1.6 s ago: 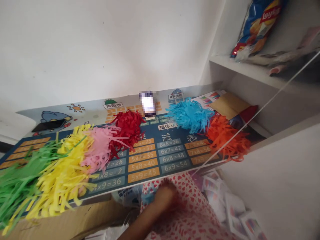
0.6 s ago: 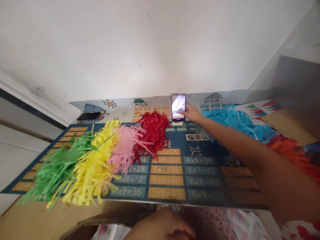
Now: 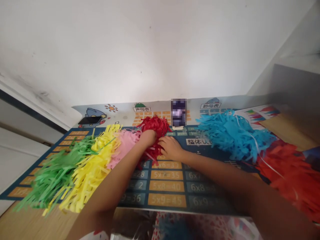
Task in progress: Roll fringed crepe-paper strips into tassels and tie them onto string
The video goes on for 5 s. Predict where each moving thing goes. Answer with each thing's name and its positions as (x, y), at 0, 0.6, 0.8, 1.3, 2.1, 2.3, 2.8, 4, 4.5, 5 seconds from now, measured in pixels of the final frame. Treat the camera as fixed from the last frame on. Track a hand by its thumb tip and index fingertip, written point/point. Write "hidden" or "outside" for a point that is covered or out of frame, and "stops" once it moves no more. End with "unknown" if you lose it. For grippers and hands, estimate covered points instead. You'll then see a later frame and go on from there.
red fringed crepe-paper strip: hidden hidden hidden hidden hidden hidden (153, 139) (148, 99) (164, 140) (202, 164)
left hand: (159, 137)/(157, 136) (150, 135)/(152, 136) (150, 135)/(151, 137) (150, 136)/(152, 138) (152, 137)/(153, 139) (152, 137)/(153, 139) (154, 133)/(150, 135) (138, 86)/(136, 89) (161, 149)/(160, 154) (194, 180)/(196, 182)
right hand: (159, 149)/(157, 145) (159, 142)/(155, 137) (159, 138)/(155, 135) (157, 139)/(155, 134) (158, 137)/(157, 140) (161, 136)/(158, 131) (157, 141)/(154, 138) (157, 138)/(153, 132) unknown

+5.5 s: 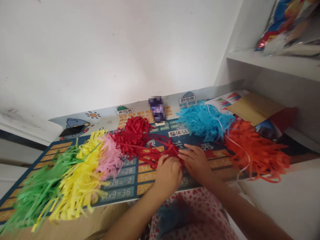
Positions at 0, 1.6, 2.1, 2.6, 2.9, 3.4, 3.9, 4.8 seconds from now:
red fringed crepe-paper strip: (173, 152) (165, 179) (160, 170) (173, 171) (178, 171) (176, 170) (170, 168) (170, 168)
left hand: (179, 166)/(182, 163) (183, 156)/(181, 147) (145, 184)/(153, 169) (162, 190)/(170, 176) (172, 186)/(176, 176) (173, 184)/(176, 175) (160, 168)/(161, 168) (161, 166)/(159, 167)
right hand: (184, 160)/(176, 156) (171, 180)/(168, 180) (163, 201)/(158, 196) unknown

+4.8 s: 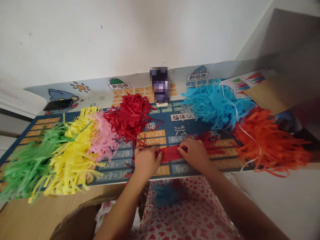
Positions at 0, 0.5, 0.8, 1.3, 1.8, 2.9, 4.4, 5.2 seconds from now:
left hand: (160, 151)/(158, 152) (163, 155)/(163, 152) (164, 166)/(163, 161) (163, 157)/(161, 156) (159, 156)/(159, 156) (164, 157)/(164, 156) (156, 153)/(157, 154) (156, 151)/(156, 151)
right hand: (180, 147)/(181, 150) (181, 145)/(182, 143) (180, 160)/(176, 158) (176, 158)/(175, 152) (180, 149)/(181, 150) (176, 153)/(176, 155) (177, 147)/(179, 148) (177, 145)/(179, 146)

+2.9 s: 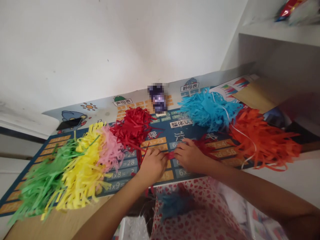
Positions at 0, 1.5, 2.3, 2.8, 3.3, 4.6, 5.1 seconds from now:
left hand: (167, 162)/(167, 161) (160, 158)/(160, 159) (160, 157)/(159, 157) (165, 157)/(163, 159) (162, 158)/(163, 158) (160, 156)/(159, 160) (167, 159)/(169, 158)
right hand: (177, 157)/(178, 159) (178, 151)/(180, 153) (178, 149)/(180, 150) (176, 151)/(179, 152) (174, 153)/(175, 155) (180, 149)/(181, 151) (174, 155)/(174, 156)

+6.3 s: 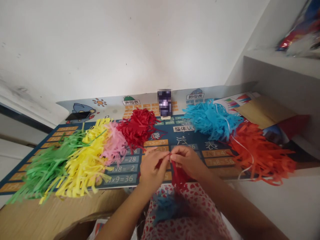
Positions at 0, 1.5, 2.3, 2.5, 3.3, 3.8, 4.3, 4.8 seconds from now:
red fringed crepe-paper strip: (175, 171) (168, 169) (168, 171) (168, 172) (164, 171) (164, 171) (165, 170) (169, 169)
left hand: (167, 156)/(170, 155) (166, 148)/(169, 151) (168, 148)/(171, 150) (168, 151)/(171, 151) (168, 154)/(169, 154) (167, 149)/(164, 150) (167, 150)/(166, 150) (169, 150)/(171, 150)
right hand: (170, 156)/(172, 157) (176, 121)/(177, 121) (173, 148)/(176, 146) (173, 149)/(174, 149) (173, 149)/(174, 153) (169, 149)/(167, 150) (171, 147)/(168, 149) (175, 148)/(171, 149)

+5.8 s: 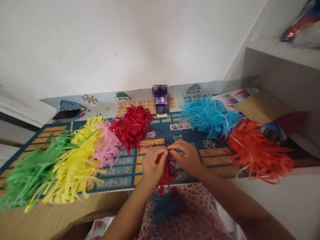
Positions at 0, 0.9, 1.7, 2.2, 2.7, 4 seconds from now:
red fringed crepe-paper strip: (166, 171) (164, 176) (158, 194) (155, 198) (155, 193) (156, 197)
white string: (231, 135) (235, 142) (165, 159) (172, 167) (164, 169) (167, 175)
left hand: (165, 152)/(168, 153) (166, 158)/(168, 160) (159, 176)/(163, 183) (156, 180)/(160, 180) (152, 173)/(150, 172) (158, 175)/(155, 175)
right hand: (173, 149)/(168, 150) (225, 87)/(222, 95) (169, 148)/(168, 151) (182, 143)/(182, 148) (165, 170)/(165, 177) (164, 173)/(162, 180)

